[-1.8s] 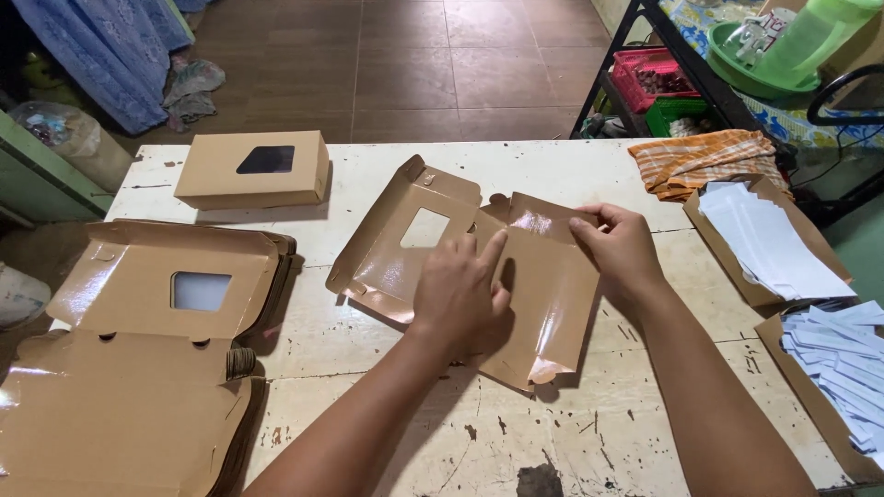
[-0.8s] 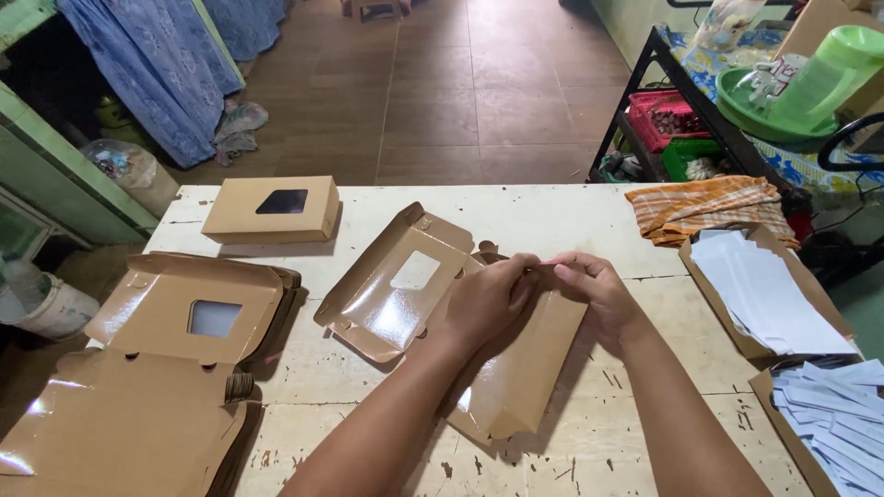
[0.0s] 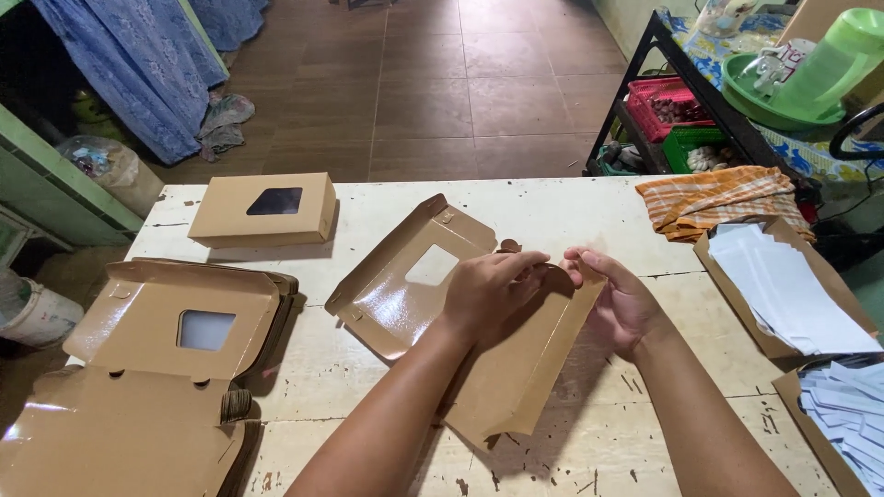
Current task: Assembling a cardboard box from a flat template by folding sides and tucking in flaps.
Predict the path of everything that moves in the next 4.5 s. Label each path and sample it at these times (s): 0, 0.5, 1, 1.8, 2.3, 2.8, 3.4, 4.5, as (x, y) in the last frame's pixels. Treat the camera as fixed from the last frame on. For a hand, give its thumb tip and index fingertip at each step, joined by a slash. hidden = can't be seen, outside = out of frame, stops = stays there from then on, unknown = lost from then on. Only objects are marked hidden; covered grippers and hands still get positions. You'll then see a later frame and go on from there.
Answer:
brown cardboard box template with window: (467, 315) (462, 313) (459, 313) (463, 314) (461, 314) (452, 308) (450, 306) (468, 283)
left hand: (536, 275)/(544, 258) (540, 277)/(548, 266) (550, 284)/(556, 280) (558, 287)/(562, 281) (551, 284)/(562, 279) (526, 264)/(535, 255) (529, 270)/(540, 255) (551, 291)/(569, 286)
right hand: (584, 254)/(568, 254) (572, 266)/(563, 257) (557, 279)/(557, 278) (558, 280)/(558, 278) (557, 283)/(555, 269) (581, 256)/(557, 241) (562, 279)/(542, 238) (580, 248)/(580, 245)

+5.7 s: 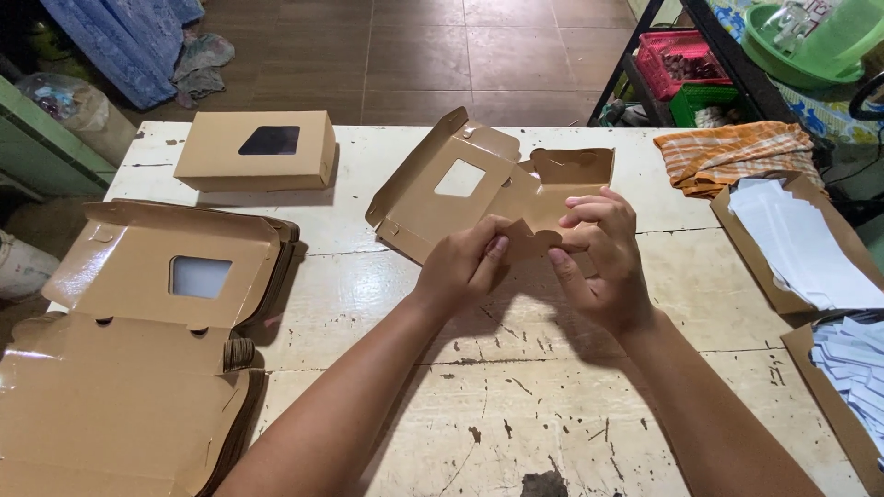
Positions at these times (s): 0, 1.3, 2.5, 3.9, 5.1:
brown cardboard box template with window: (497, 196) (494, 195) (491, 195) (488, 197) (474, 183)
left hand: (506, 245)/(518, 239) (510, 247)/(522, 254) (507, 239)/(520, 238) (520, 251)/(528, 238) (506, 257)/(511, 195)
right hand: (554, 249)/(563, 250) (522, 256)/(568, 176) (527, 254)/(554, 187) (531, 249)/(533, 197) (531, 263)/(522, 224)

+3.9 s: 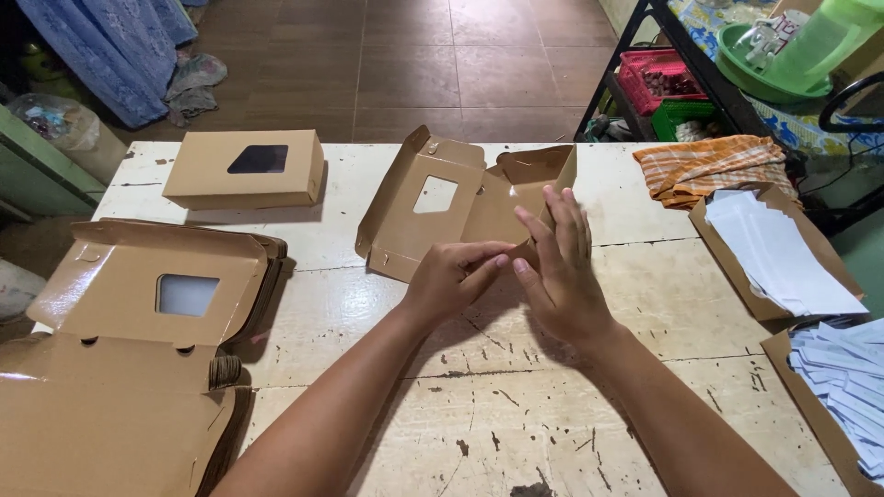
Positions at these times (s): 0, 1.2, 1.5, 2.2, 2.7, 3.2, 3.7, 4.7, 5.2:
brown cardboard box template with window: (472, 210) (458, 196) (497, 160) (483, 169) (516, 165) (545, 183) (569, 237) stops
left hand: (505, 262)/(513, 249) (492, 268)/(494, 208) (470, 253)/(475, 254) (439, 224)/(459, 215) (483, 235)/(491, 219) (496, 248)/(490, 212) (516, 271)/(514, 224) (510, 264)/(508, 219) (507, 262)/(504, 218)
right hand: (516, 260)/(516, 210) (517, 274)/(506, 236) (533, 240)/(533, 237) (502, 270)/(503, 268) (513, 260)/(511, 258) (499, 270)/(504, 270) (511, 263)/(510, 241) (542, 283)/(540, 271) (541, 290)/(539, 280)

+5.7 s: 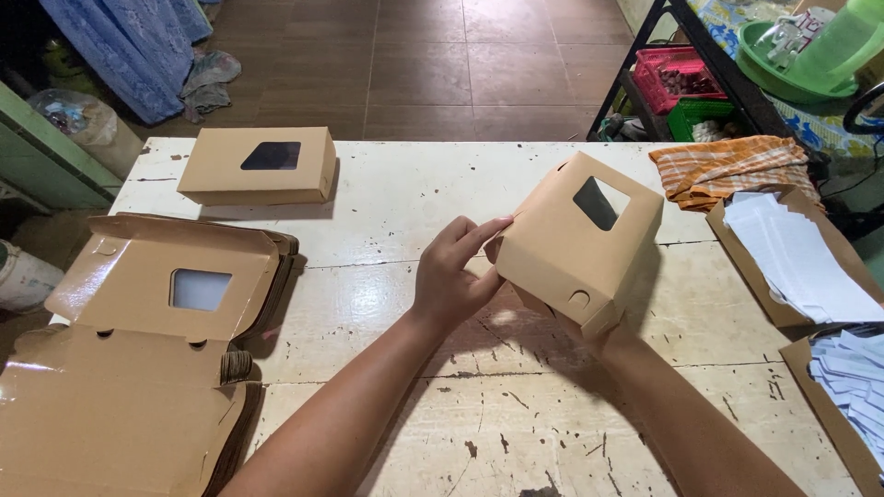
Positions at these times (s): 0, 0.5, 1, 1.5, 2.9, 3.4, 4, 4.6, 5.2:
brown cardboard box template with window: (573, 242) (568, 209) (537, 184) (541, 181) (507, 198) (509, 214) (513, 197) (496, 194) (499, 197)
left hand: (504, 258)/(508, 220) (492, 244)/(495, 243) (487, 227)/(489, 271) (494, 235)/(491, 277) (413, 202)/(436, 186) (397, 195)/(419, 184) (498, 252)/(508, 205) (541, 289)/(532, 260) (533, 283)/(535, 265)
right hand: (526, 255)/(520, 245) (525, 260)/(516, 253) (520, 267)/(516, 257) (522, 272)/(525, 268) (640, 200)/(617, 193) (595, 225)/(585, 223) (595, 218)/(584, 197) (541, 264)/(544, 243) (525, 263)/(536, 252)

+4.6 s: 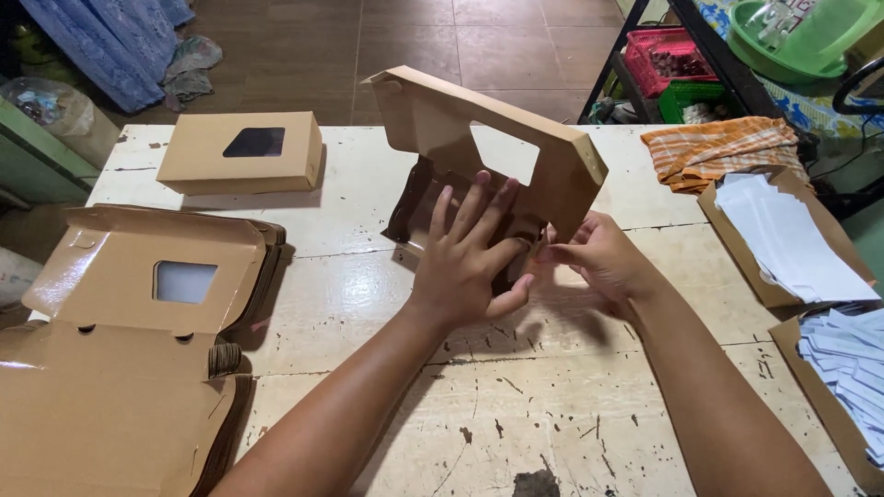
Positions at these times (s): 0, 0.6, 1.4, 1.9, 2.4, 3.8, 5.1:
brown cardboard box template with window: (486, 179) (489, 182) (488, 179) (489, 177) (489, 173) (474, 204) (457, 182)
left hand: (533, 275)/(523, 245) (524, 269)/(526, 251) (525, 268)/(523, 257) (521, 269)/(514, 260) (523, 274)/(517, 261) (514, 259)/(491, 227) (510, 237)/(509, 242)
right hand: (532, 249)/(535, 229) (516, 249)/(527, 237) (531, 246)/(535, 232) (531, 243)/(540, 246) (520, 251)/(521, 231) (540, 226)/(549, 228) (514, 248)/(521, 235)

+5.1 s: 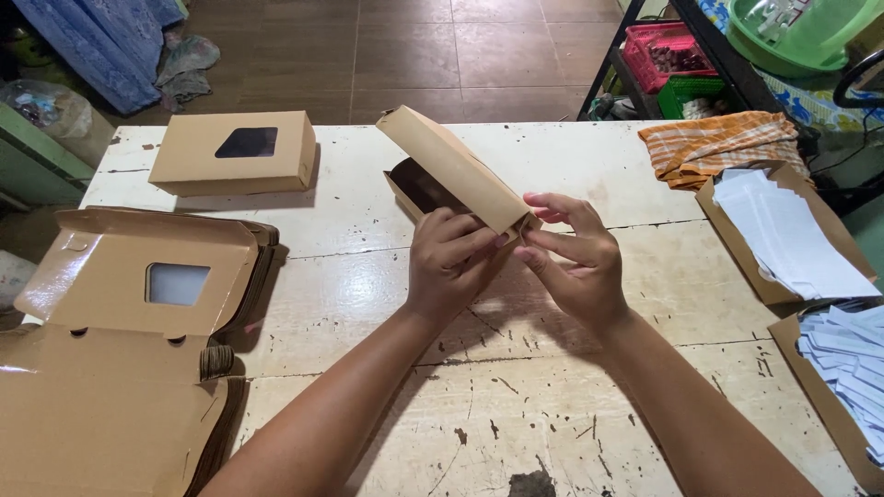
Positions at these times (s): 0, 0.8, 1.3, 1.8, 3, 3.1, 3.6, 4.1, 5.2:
brown cardboard box template with window: (453, 182) (444, 207) (441, 209) (532, 212) (555, 203) stops
left hand: (507, 237)/(506, 242) (508, 266)/(520, 255) (519, 274)/(524, 258) (470, 239)/(456, 213) (484, 249)/(493, 238) (483, 252)/(492, 239) (491, 247)/(493, 237) (496, 243)/(494, 236) (493, 236)/(493, 230)
right hand: (511, 248)/(518, 235) (513, 249)/(532, 236) (510, 244)/(540, 249) (634, 186)/(656, 203) (519, 244)/(537, 261) (520, 245)/(538, 257) (521, 242)/(525, 245) stops

